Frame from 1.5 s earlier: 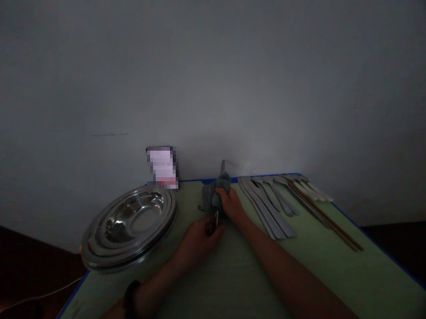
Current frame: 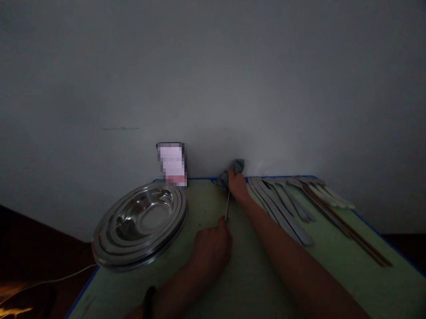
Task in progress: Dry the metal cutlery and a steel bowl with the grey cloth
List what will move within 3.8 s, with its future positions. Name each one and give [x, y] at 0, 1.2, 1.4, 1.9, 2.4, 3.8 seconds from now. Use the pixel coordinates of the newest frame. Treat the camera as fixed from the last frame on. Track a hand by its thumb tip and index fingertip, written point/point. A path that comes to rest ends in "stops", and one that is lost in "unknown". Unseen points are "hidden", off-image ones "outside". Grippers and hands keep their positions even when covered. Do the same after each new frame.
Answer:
grey cloth: [230, 174] [232, 175] [232, 175] [227, 183] [227, 187] [223, 191]
steel table knife: [228, 201] [228, 201] [230, 200] [226, 205] [227, 206] [227, 211]

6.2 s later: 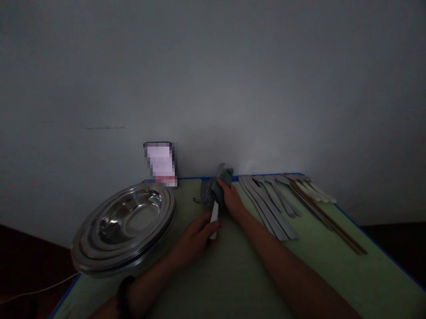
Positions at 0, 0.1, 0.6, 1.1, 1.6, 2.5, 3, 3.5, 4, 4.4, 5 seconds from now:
grey cloth: [216, 187] [216, 187] [218, 185] [220, 183] [217, 194] [221, 200] [217, 198] [223, 196] [221, 200] [223, 199] [219, 198]
steel table knife: [216, 206] [217, 204] [216, 203] [222, 208] [221, 208] [224, 199] [219, 196] [224, 193] [227, 188] stops
left hand: [220, 222]/[220, 228] [219, 220]/[220, 227] [218, 215]/[219, 224] [226, 236]/[230, 232] [225, 235]/[218, 252] [225, 230]/[220, 244] [219, 222]/[219, 245] [210, 214]/[207, 232] [212, 223]/[208, 240] [212, 221]/[213, 241] [212, 221]/[212, 238]

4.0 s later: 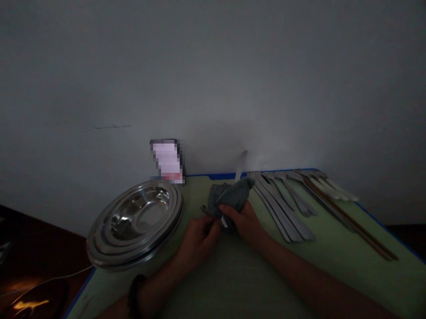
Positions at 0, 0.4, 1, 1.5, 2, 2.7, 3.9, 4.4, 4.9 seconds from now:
steel table knife: [235, 185] [237, 184] [235, 185] [234, 185] [232, 213] [227, 227] [226, 240] [223, 234] [225, 235]
left hand: [220, 220]/[217, 237] [220, 218]/[221, 239] [220, 218]/[220, 236] [223, 215]/[224, 237] [234, 243]/[220, 261] [234, 246]/[224, 259] [229, 251]/[218, 263] [228, 235]/[219, 248] [231, 235]/[220, 255]
right hand: [220, 205]/[224, 198] [222, 200]/[222, 195] [217, 205]/[218, 196] [218, 203]/[218, 196] [230, 191]/[226, 191] [232, 189]/[225, 190] [238, 185]/[231, 186] [226, 192]/[221, 197] [244, 181]/[234, 183]

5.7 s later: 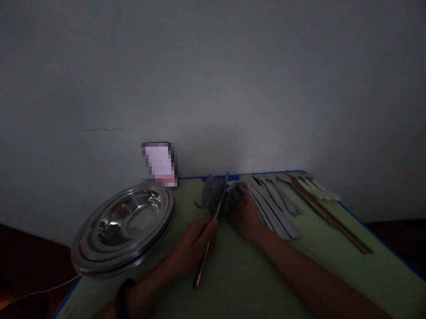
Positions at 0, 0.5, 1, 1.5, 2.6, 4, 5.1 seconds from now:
grey cloth: [220, 195] [220, 195] [217, 200] [215, 202] [213, 205] [222, 195] [226, 195]
steel table knife: [214, 223] [210, 221] [219, 232] [216, 231] [219, 236] [221, 229] [227, 229]
left hand: [217, 219]/[213, 240] [218, 216]/[215, 232] [225, 234]/[221, 249] [224, 231]/[226, 241] [222, 237]/[221, 248] [228, 235]/[226, 250] [234, 248]/[230, 266]
right hand: [234, 186]/[224, 185] [234, 187]/[226, 185] [230, 187]/[220, 192] [228, 190]/[216, 198] [222, 193]/[214, 200] [231, 184]/[223, 187] [234, 185]/[225, 190]

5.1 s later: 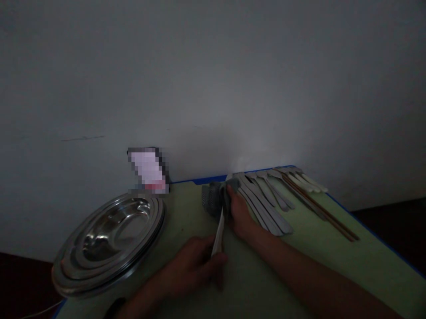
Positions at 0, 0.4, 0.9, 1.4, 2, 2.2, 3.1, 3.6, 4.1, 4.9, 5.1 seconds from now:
grey cloth: [218, 197] [225, 194] [203, 207] [207, 206] [289, 162] [283, 164] [289, 159] [289, 158] [270, 166] [236, 193] [239, 192]
steel table knife: [220, 231] [219, 227] [206, 203] [211, 209] [239, 221] [247, 211] [256, 204] [256, 218] stops
left hand: [226, 251]/[223, 270] [219, 265]/[211, 282] [209, 229]/[204, 254] [217, 229]/[216, 251] [255, 232]/[245, 234] [260, 220]/[250, 227] [261, 210]/[248, 219] [244, 199]/[233, 185] [236, 211]/[230, 195] [160, 229]/[150, 238] [133, 228]/[133, 228]
right hand: [225, 186]/[217, 192] [233, 184]/[224, 184] [206, 199]/[207, 212] [212, 195]/[209, 203] [299, 145]/[283, 154] [289, 149]/[280, 160] [294, 144]/[284, 157] [294, 144]/[285, 156] [274, 155]/[265, 158] [244, 180]/[236, 182] [246, 178]/[239, 177]

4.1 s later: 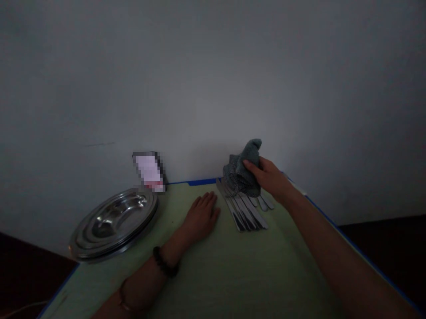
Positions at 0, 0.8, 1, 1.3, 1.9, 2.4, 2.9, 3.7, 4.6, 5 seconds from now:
grey cloth: [242, 170] [214, 192] [216, 191] [225, 183] [226, 191] [222, 190] [219, 189] [220, 200] [217, 207] [210, 217]
small steel bowl: [119, 218] [119, 218] [122, 215] [164, 195] [193, 188] [183, 192] [176, 210] [198, 203] [201, 211] [193, 208]
left hand: [219, 210]/[217, 197] [151, 218]/[142, 225] [130, 214]/[130, 215] [147, 207]/[156, 200] [158, 196]/[171, 203] [148, 192]/[160, 202] [160, 192]/[158, 207] [171, 186]/[180, 177] [185, 210]/[187, 196] [179, 206]/[180, 198]
right hand: [243, 161]/[240, 163] [219, 181]/[215, 183] [221, 179]/[217, 179] [233, 170]/[224, 172] [231, 171]/[220, 178] [229, 178]/[221, 179] [227, 180]/[224, 182] [215, 192]/[211, 191] [215, 200]/[213, 196] [208, 206]/[207, 209]

